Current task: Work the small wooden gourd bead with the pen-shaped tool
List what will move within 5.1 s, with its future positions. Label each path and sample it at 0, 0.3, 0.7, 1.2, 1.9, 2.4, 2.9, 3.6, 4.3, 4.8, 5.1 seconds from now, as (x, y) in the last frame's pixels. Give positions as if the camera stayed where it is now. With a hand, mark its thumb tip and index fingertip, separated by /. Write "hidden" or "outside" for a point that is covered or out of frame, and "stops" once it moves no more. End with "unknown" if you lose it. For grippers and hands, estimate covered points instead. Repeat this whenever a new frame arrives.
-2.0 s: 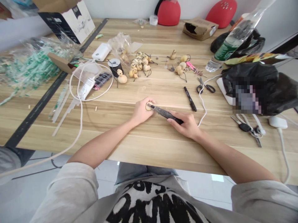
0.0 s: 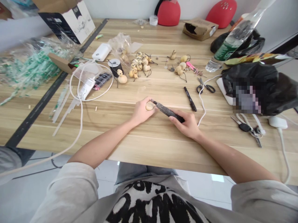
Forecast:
left hand: (157, 108)/(155, 105) (159, 108)/(155, 105) (159, 107)/(154, 105) (158, 107)/(154, 105) (156, 106)/(153, 104) (155, 106)/(152, 105) (157, 106)/(156, 100) (158, 107)/(154, 98) (158, 108)/(152, 97) (159, 109)/(152, 100) (159, 111)/(154, 100)

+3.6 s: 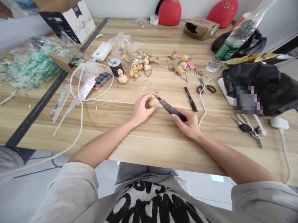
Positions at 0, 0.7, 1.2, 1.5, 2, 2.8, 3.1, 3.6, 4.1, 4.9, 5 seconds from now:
left hand: (158, 107)/(154, 98) (158, 108)/(153, 96) (159, 109)/(153, 100) (159, 111)/(154, 100) (157, 106)/(155, 101) (156, 105)/(151, 102) stops

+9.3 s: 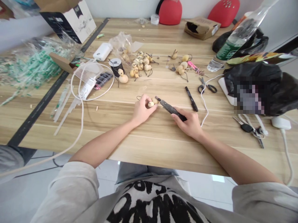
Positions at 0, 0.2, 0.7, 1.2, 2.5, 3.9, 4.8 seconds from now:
left hand: (157, 106)/(150, 103) (157, 106)/(150, 103) (156, 106)/(149, 104) (156, 105)/(153, 95) (157, 104)/(153, 99) (154, 107)/(155, 101) (154, 107)/(153, 103)

